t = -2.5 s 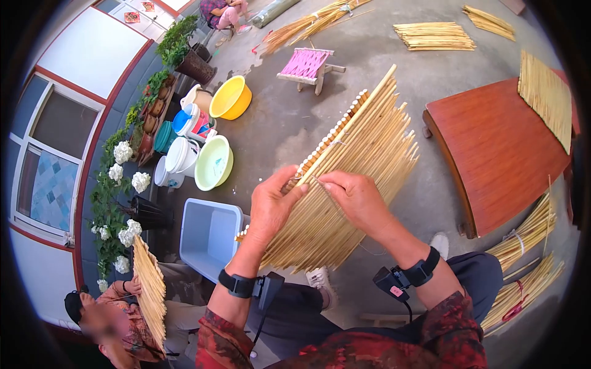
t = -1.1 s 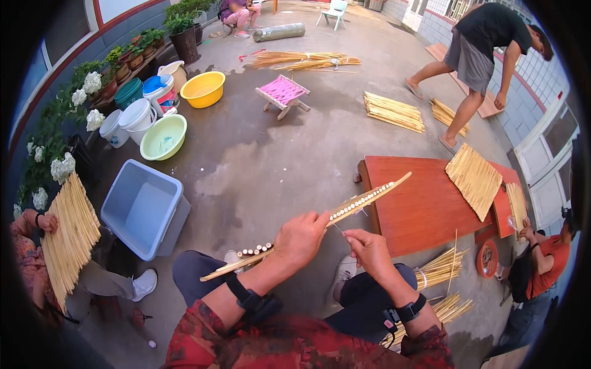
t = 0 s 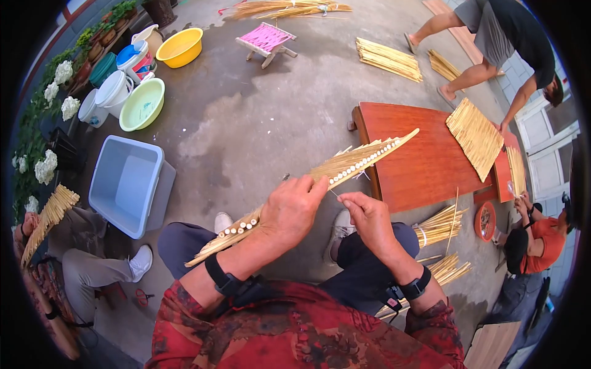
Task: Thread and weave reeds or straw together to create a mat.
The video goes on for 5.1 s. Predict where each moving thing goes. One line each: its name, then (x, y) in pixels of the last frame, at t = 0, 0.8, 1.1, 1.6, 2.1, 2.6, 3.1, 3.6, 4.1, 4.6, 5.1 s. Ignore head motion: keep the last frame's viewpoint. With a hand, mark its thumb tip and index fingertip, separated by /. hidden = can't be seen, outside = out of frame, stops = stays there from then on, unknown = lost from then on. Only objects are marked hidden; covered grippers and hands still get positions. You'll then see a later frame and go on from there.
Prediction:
partly sewn reed mat: (305, 189) (307, 190) (307, 191) (308, 191) (302, 205) (300, 207) (308, 200) (310, 200) (307, 197) (308, 198) (303, 201)
needle with white thread: (335, 195) (334, 198) (333, 197) (333, 198) (341, 229) (343, 246) (341, 232) (338, 227) (336, 223) (341, 225) (343, 218)
right hand: (345, 204)/(340, 200) (340, 204)/(335, 203) (341, 204)/(335, 203) (340, 203)/(333, 203) (350, 227)/(342, 228) (348, 242)/(340, 243) (345, 228)/(337, 231) (343, 222)/(335, 223) (341, 217)/(333, 220) (348, 206)/(342, 215) (345, 197)/(342, 209)

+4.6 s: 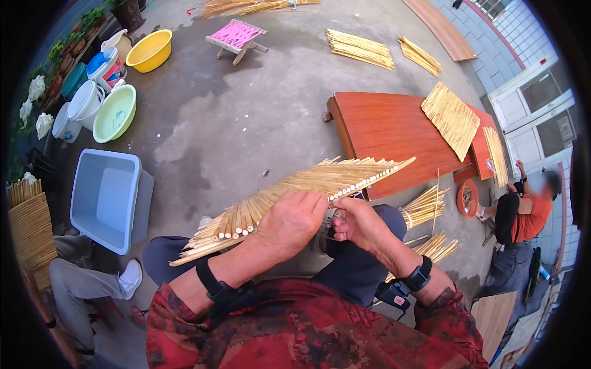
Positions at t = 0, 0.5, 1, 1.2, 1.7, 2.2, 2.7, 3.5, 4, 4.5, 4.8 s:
partly sewn reed mat: (295, 192) (290, 195) (292, 190) (287, 186) (246, 192) (224, 209) (220, 212) (213, 208) (214, 212) (223, 215) (220, 218)
needle with white thread: (331, 215) (332, 209) (329, 200) (307, 177) (258, 176) (248, 207) (246, 223) (238, 206) (249, 218) (232, 128) (419, 28)
left hand: (312, 217)/(320, 201) (316, 216)/(318, 207) (313, 211)/(317, 199) (290, 188)/(298, 172) (241, 198)/(253, 192) (237, 235)/(244, 228) (234, 241)/(241, 233) (232, 232)/(236, 224) (236, 237)/(240, 230) (232, 230)/(238, 225) (226, 231)/(232, 226)
right hand: (336, 196)/(331, 206) (331, 187)/(330, 200) (329, 179)/(320, 185) (343, 196)/(343, 190) (371, 217)/(367, 223) (253, 218)/(258, 224) (245, 222)/(252, 229) (239, 203)/(247, 210) (248, 218)/(256, 224) (231, 133)/(234, 150) outside/(400, 2)

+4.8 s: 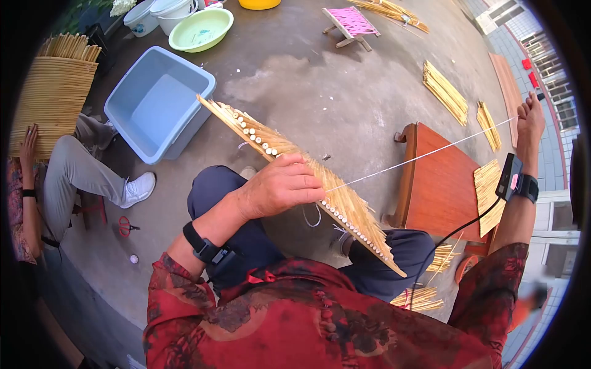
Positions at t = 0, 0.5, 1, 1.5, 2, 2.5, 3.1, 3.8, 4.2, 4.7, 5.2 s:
needle with white thread: (517, 116) (325, 184) (477, 113) (325, 183) (312, 193) (314, 193) (318, 191) (326, 184) (367, 123) (405, 115) (436, 82)
left hand: (308, 195)/(319, 193) (306, 194)/(319, 185) (306, 190)/(316, 184) (297, 193)/(305, 181) (288, 218)/(288, 206) (308, 218)/(309, 218) (288, 217)/(291, 217) (292, 211)/(307, 191) (287, 211)/(306, 192) (290, 210)/(309, 192) (288, 201)/(306, 191)
right hand: (518, 88)/(514, 89) (330, 193)/(326, 185) (472, 110)/(474, 103) (326, 193)/(320, 186) (320, 197)/(316, 189) (319, 192)/(321, 193) (322, 186)/(324, 187) (326, 185)/(329, 186) (381, 121)/(383, 117) (402, 110)/(395, 114) (449, 74)/(446, 71)

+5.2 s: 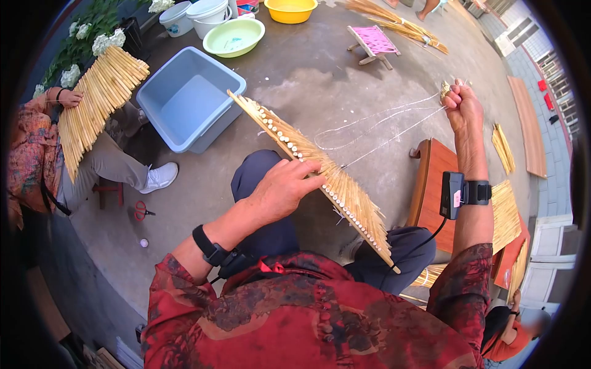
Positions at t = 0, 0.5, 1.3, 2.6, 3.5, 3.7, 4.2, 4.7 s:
partly sewn reed mat: (319, 178) (320, 172) (323, 169) (316, 160) (311, 158) (311, 157) (311, 157) (307, 162)
needle with white thread: (443, 95) (431, 118) (428, 105) (319, 188) (318, 190) (318, 190) (320, 185) (316, 179)
left hand: (303, 189)/(321, 181) (308, 199)/(317, 192) (301, 195)/(316, 181) (300, 187)/(308, 180) stops
right hand: (455, 87)/(452, 85) (440, 90)/(437, 86) (433, 106)/(427, 107) (328, 197)/(325, 192) (334, 195)/(328, 192) (335, 195)/(328, 190) (338, 190)/(333, 188) (335, 187)/(330, 182)

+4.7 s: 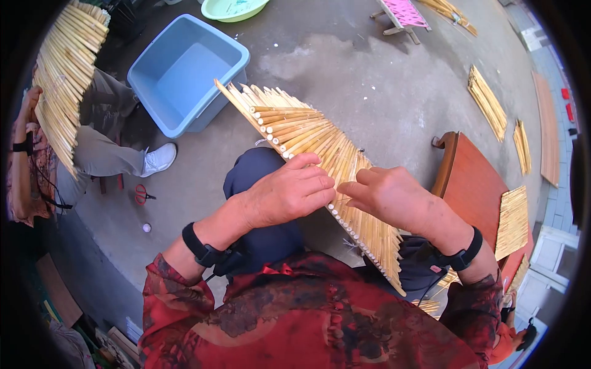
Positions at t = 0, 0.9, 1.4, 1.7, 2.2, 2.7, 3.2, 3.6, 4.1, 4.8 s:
partly sewn reed mat: (328, 171) (336, 140) (332, 137) (333, 137) (332, 143) (336, 146) (345, 171) (342, 170) (336, 170) (327, 171)
needle with white thread: (337, 191) (394, 155) (386, 153) (386, 153) (379, 158) (380, 164) (363, 180) (356, 181) (356, 187) (357, 186)
left hand: (319, 199)/(330, 193) (371, 153)/(371, 152) (361, 155)/(358, 147) (363, 156)/(359, 152) (356, 159)/(351, 156) (352, 163)/(351, 159) (328, 202)/(348, 184) (319, 196)/(339, 176) (318, 187)/(326, 180) (328, 183)/(336, 176)
right hand: (360, 204)/(355, 196) (418, 157)/(407, 153) (407, 156)/(396, 148) (408, 158)/(396, 150) (404, 161)/(391, 155) (403, 166)/(391, 158) (385, 187)/(384, 182) (382, 192)/(383, 188) (381, 194)/(378, 188) (390, 192)/(373, 183)

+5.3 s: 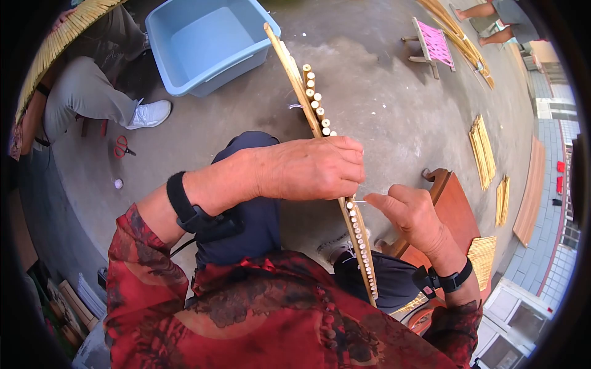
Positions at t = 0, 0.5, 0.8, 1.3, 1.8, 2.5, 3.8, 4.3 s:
partly sewn reed mat: (335, 171) (340, 170) (345, 175) (352, 176) (356, 176) (346, 170) (337, 157) (339, 157)
left hand: (335, 192)/(338, 186) (341, 188)/(344, 186) (337, 204)/(353, 193) (337, 202)/(360, 192) (330, 195)/(352, 191) (338, 191)/(346, 187) (341, 192)/(338, 187) (345, 192)/(343, 187)

